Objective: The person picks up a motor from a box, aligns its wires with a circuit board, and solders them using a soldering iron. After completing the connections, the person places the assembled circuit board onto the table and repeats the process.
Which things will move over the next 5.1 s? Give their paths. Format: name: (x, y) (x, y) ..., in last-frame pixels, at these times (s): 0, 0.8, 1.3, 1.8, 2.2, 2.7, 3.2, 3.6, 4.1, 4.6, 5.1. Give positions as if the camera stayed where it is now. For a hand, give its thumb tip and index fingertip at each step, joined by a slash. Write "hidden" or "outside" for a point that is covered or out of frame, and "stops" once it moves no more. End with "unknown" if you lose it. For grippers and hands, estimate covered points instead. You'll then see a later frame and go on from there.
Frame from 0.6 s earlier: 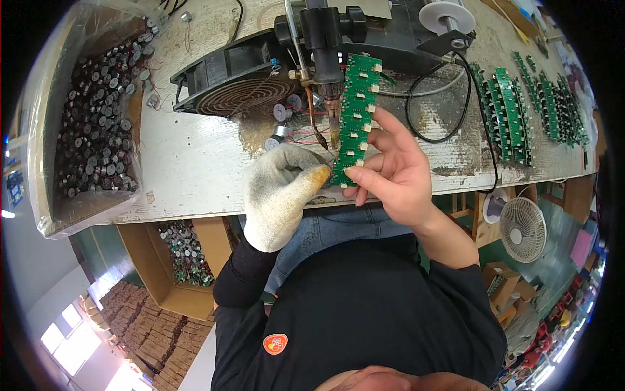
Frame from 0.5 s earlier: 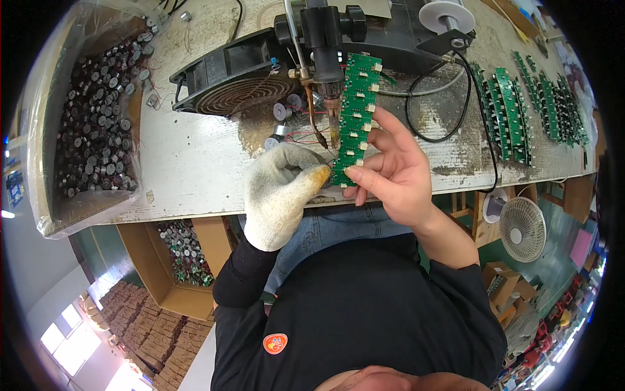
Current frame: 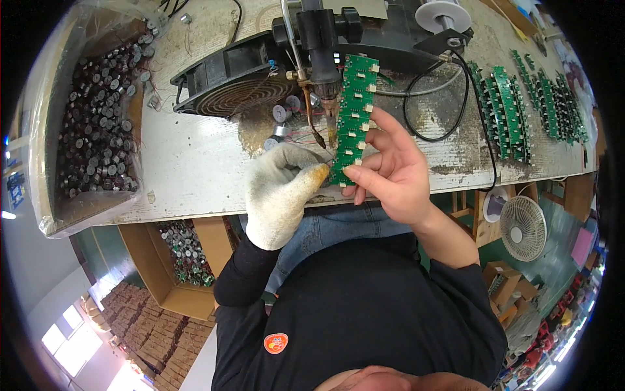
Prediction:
green circuit board strip with wired motors: (355, 118) (354, 118) (353, 115) (354, 114) (359, 110) (363, 101) (367, 99) (370, 101) (369, 101) (368, 105) (365, 105)
left hand: (318, 168)/(316, 164) (202, 135)/(189, 126) (185, 111)/(182, 103) (256, 166)/(259, 160) (311, 173)/(310, 169) (319, 167)/(325, 168) (320, 164)/(328, 165) (325, 163)/(332, 165) (321, 162)/(328, 163) (319, 165)/(324, 164) (315, 161)/(320, 161)
right hand: (354, 172)/(366, 106) (354, 163)/(365, 108) (351, 158)/(363, 104) (352, 164)/(364, 104) (355, 166)/(370, 100) (358, 154)/(376, 90) (360, 153)/(379, 87) (363, 155)/(381, 91) (361, 154)/(378, 92) (359, 157)/(379, 94) (357, 160)/(376, 95)

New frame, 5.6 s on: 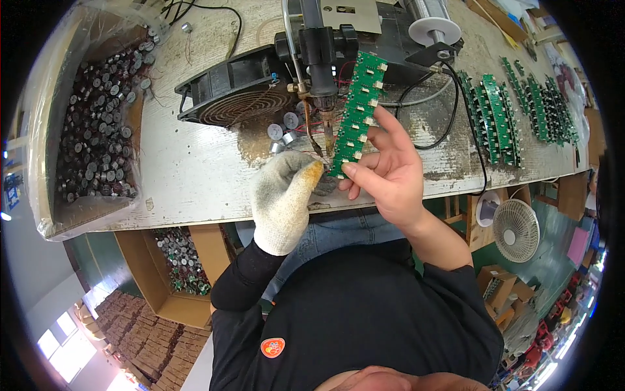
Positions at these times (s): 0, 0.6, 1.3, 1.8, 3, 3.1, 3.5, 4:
green circuit board strip with wired motors: (358, 114) (365, 127) (289, 266) (136, 184) (148, 151) (158, 141) (156, 130) (171, 116)
left hand: (312, 167)/(316, 168) (316, 177)/(320, 178) (327, 265)/(314, 248) (143, 179)/(157, 158) (153, 156)/(160, 140) (162, 149)/(171, 135) (159, 134)/(161, 127) (162, 133)/(166, 123)
right hand: (353, 168)/(369, 106) (360, 178)/(376, 115) (347, 246)/(340, 240) (159, 148)/(163, 155) (169, 116)/(170, 122) (171, 118)/(175, 108) (173, 98)/(171, 104) (185, 95)/(181, 98)

